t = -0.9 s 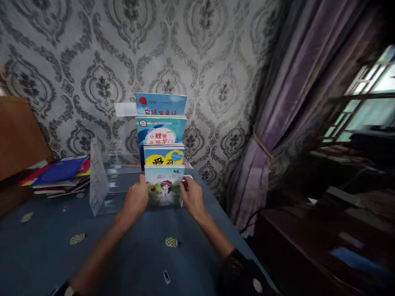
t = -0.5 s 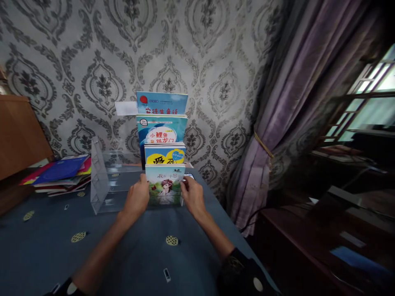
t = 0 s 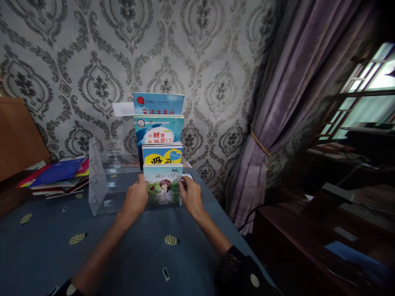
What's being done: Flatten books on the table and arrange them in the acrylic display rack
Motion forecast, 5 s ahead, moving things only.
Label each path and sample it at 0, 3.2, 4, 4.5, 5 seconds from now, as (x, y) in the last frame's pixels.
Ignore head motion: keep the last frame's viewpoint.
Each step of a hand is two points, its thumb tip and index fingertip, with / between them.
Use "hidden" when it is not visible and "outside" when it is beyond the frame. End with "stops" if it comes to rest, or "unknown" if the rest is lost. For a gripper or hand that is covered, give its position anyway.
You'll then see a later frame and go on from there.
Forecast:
blue booklet with white lettering: (59, 171) (59, 171) (60, 170) (57, 173) (51, 229)
right hand: (181, 182)/(177, 180) (125, 259)/(122, 259) (121, 267)/(113, 271) (123, 266)/(115, 270) (120, 267)/(112, 273)

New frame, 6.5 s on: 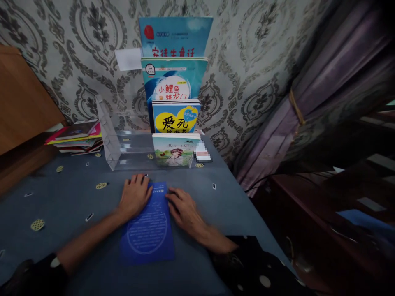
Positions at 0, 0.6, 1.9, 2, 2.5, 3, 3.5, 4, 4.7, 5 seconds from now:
blue booklet with white lettering: (148, 222) (164, 218) (164, 220) (165, 220) stops
left hand: (151, 186)/(149, 181) (171, 194)/(180, 187) (162, 196)/(169, 189) (165, 195)/(175, 189) (166, 191)/(180, 182) (168, 192)/(180, 194) (169, 197)/(179, 201) (172, 221)/(181, 228) (168, 262)/(183, 277) (167, 235)/(180, 242)
right hand: (169, 203)/(163, 197) (176, 196)/(173, 196) (177, 195)/(173, 196) (176, 195)/(173, 196) (179, 192)/(175, 193) (184, 186)/(178, 184) (183, 189)/(175, 184) stops

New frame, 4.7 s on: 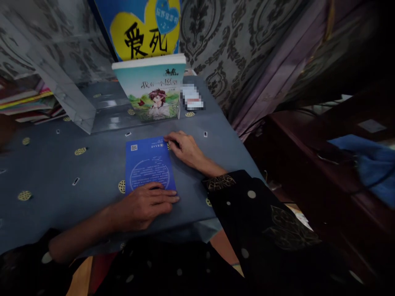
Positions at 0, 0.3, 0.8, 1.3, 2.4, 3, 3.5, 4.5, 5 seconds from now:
blue booklet with white lettering: (149, 171) (152, 172) (151, 173) (151, 171) (147, 173) (146, 173) (149, 173) (145, 178) (144, 159)
left hand: (160, 206)/(174, 214) (157, 186)/(170, 189) (122, 150)/(134, 146) (122, 153)/(134, 149) (112, 222)/(125, 222) (112, 223)/(127, 222) (132, 199)/(142, 184) (139, 150)/(135, 151) (125, 180)/(147, 170)
right hand: (170, 142)/(163, 142) (170, 142)/(162, 141) (169, 143)/(162, 142) (141, 165)/(139, 150) (130, 189)/(128, 171) (149, 237)/(146, 202) (169, 227)/(160, 201) (170, 228)/(161, 201) (189, 187)/(181, 164)

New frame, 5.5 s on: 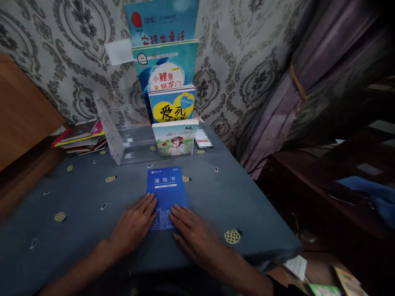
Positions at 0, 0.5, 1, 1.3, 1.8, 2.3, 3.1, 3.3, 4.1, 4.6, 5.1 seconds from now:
left hand: (155, 214)/(159, 200) (153, 180)/(155, 173) (152, 181)/(156, 173) (154, 182)/(155, 173) (174, 188)/(178, 174) (179, 208)/(192, 200) (187, 261)/(190, 228) (173, 259)/(174, 226) (164, 258)/(162, 225) (157, 248)/(161, 222) (151, 185)/(150, 176)
right hand: (175, 234)/(165, 216) (164, 218)/(160, 203) (168, 185)/(166, 173) (177, 181)/(172, 172) (179, 172)/(172, 168) (178, 176)/(172, 171) (172, 190)/(172, 172) (173, 189)/(172, 173) (143, 202)/(140, 184) (154, 215)/(154, 193) (169, 211)/(169, 191)

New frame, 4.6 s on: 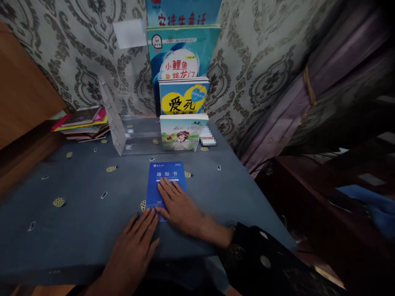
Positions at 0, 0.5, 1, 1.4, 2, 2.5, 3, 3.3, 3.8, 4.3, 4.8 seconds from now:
blue booklet with white lettering: (167, 190) (167, 193) (171, 193) (177, 163) (186, 123) (183, 130) stops
left hand: (157, 238)/(162, 214) (154, 177)/(153, 168) (165, 188)/(167, 180) (165, 159)/(168, 154) (168, 124)/(169, 123) (166, 135)/(165, 133) (166, 137)/(165, 134) (165, 138)/(167, 136) (166, 142)/(166, 133) (101, 140)/(103, 133) (93, 123)/(92, 119)
right hand: (155, 206)/(156, 186) (170, 204)/(171, 184) (179, 201)/(178, 179) (195, 164)/(193, 167) (204, 126)/(201, 128) (201, 135)/(200, 131) (201, 134)/(196, 127) (201, 136)/(197, 127) (201, 141)/(199, 131) (187, 163)/(185, 163) (185, 162)/(183, 165)

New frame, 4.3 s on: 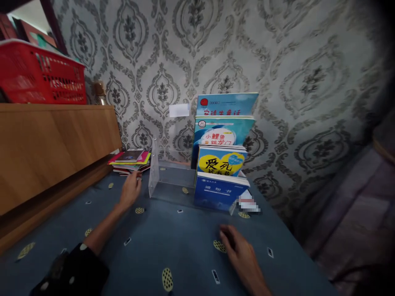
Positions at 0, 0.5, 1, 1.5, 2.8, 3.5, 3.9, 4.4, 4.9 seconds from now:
dark brown book with barcode label: (131, 156) (130, 156) (131, 155) (129, 156) (128, 166) (122, 218) (120, 227) (147, 267) (211, 292)
left hand: (139, 180)/(142, 173) (136, 163)/(136, 159) (139, 164)/(138, 159) (129, 164)/(131, 162) (124, 177)/(132, 170) (127, 207)/(130, 201) (131, 203)/(133, 195) (152, 228)/(157, 216) (190, 236)/(195, 223)
right hand: (220, 231)/(217, 229) (218, 229)/(214, 232) (218, 230)/(214, 232) (218, 231)/(213, 234) (217, 232)/(212, 234) (215, 233)/(210, 234) (216, 234)/(209, 234) (214, 237)/(209, 237) (223, 238)/(217, 234)

